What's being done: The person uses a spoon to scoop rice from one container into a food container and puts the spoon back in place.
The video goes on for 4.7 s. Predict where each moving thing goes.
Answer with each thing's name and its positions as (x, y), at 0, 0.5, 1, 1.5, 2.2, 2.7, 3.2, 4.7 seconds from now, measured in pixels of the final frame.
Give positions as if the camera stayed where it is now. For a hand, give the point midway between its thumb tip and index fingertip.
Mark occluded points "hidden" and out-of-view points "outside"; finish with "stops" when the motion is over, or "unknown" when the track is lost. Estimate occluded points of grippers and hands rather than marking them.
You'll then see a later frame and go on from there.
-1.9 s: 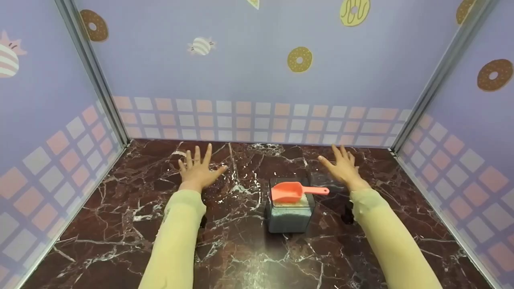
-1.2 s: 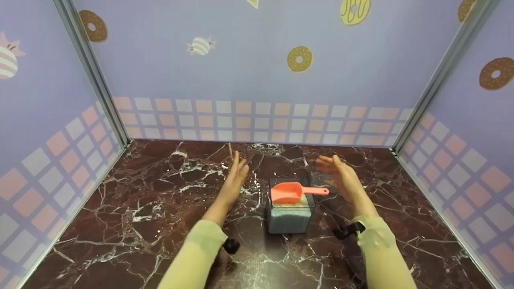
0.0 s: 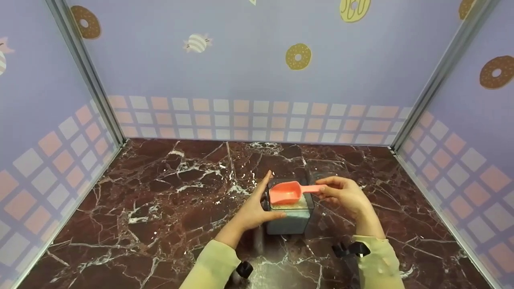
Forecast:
orange plastic scoop: (294, 192) (295, 190) (297, 190) (303, 185) (312, 188) (305, 191) (302, 192) (298, 192)
right hand: (315, 182) (317, 177) (318, 178) (326, 174) (332, 173) (324, 177) (321, 178) (319, 181)

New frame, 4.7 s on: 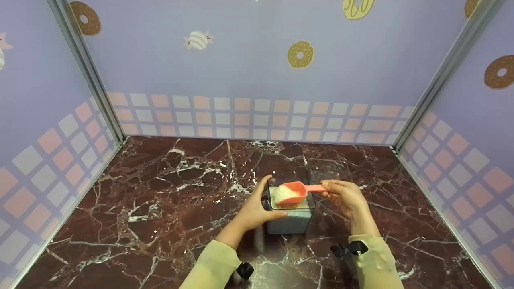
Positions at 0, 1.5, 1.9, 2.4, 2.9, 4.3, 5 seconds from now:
orange plastic scoop: (299, 191) (337, 172) (344, 171) (345, 170) (342, 159) (304, 192) (297, 193)
right hand: (320, 180) (356, 173) (361, 170) (354, 168) (362, 168) (319, 178) (314, 180)

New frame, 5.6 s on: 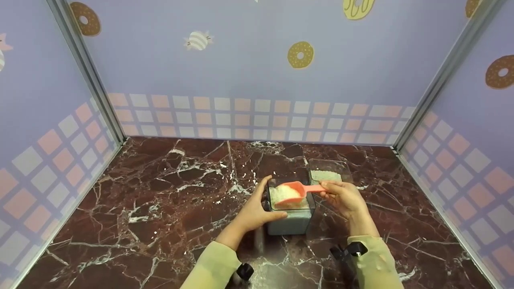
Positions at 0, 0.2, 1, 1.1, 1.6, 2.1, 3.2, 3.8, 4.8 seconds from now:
orange plastic scoop: (297, 191) (300, 190) (319, 176) (325, 171) (338, 171) (349, 172) (318, 174) (300, 193) (298, 194)
right hand: (318, 181) (318, 182) (338, 176) (345, 174) (355, 172) (362, 170) (344, 164) (304, 182) (315, 179)

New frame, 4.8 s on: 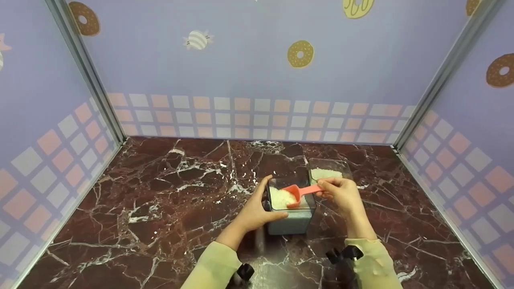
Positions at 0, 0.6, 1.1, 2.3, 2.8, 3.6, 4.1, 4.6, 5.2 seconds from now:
orange plastic scoop: (298, 193) (297, 190) (300, 187) (339, 173) (350, 173) (325, 168) (305, 191) (302, 196) (297, 194)
right hand: (315, 179) (318, 179) (318, 181) (359, 170) (358, 168) (353, 161) (313, 179) stops

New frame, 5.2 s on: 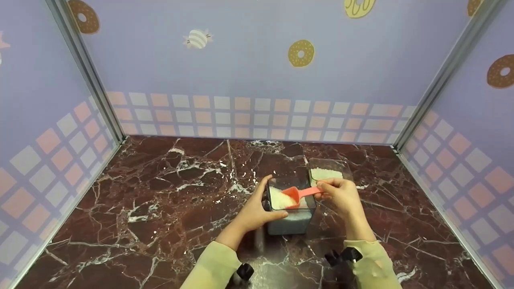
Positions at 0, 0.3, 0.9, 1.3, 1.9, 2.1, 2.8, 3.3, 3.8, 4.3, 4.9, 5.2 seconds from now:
orange plastic scoop: (297, 194) (296, 193) (299, 188) (311, 179) (340, 169) (345, 170) (351, 155) (310, 183) (299, 197) (299, 192) (293, 192) (292, 191)
right hand: (315, 180) (315, 180) (318, 181) (327, 177) (358, 169) (362, 168) (367, 160) (333, 170) (303, 184) (311, 179) stops

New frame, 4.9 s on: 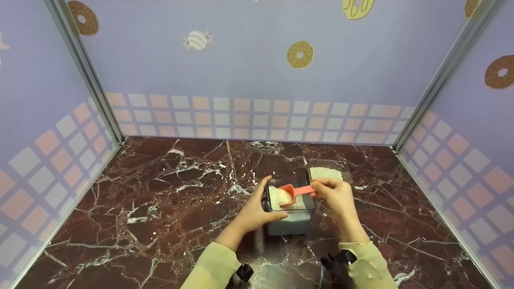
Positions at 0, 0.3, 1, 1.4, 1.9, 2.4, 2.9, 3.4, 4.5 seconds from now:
orange plastic scoop: (292, 193) (292, 192) (296, 189) (301, 187) (327, 168) (344, 171) (349, 163) (320, 173) (298, 197)
right hand: (309, 179) (311, 179) (317, 180) (319, 180) (347, 171) (362, 169) (358, 165) (345, 164) (310, 184)

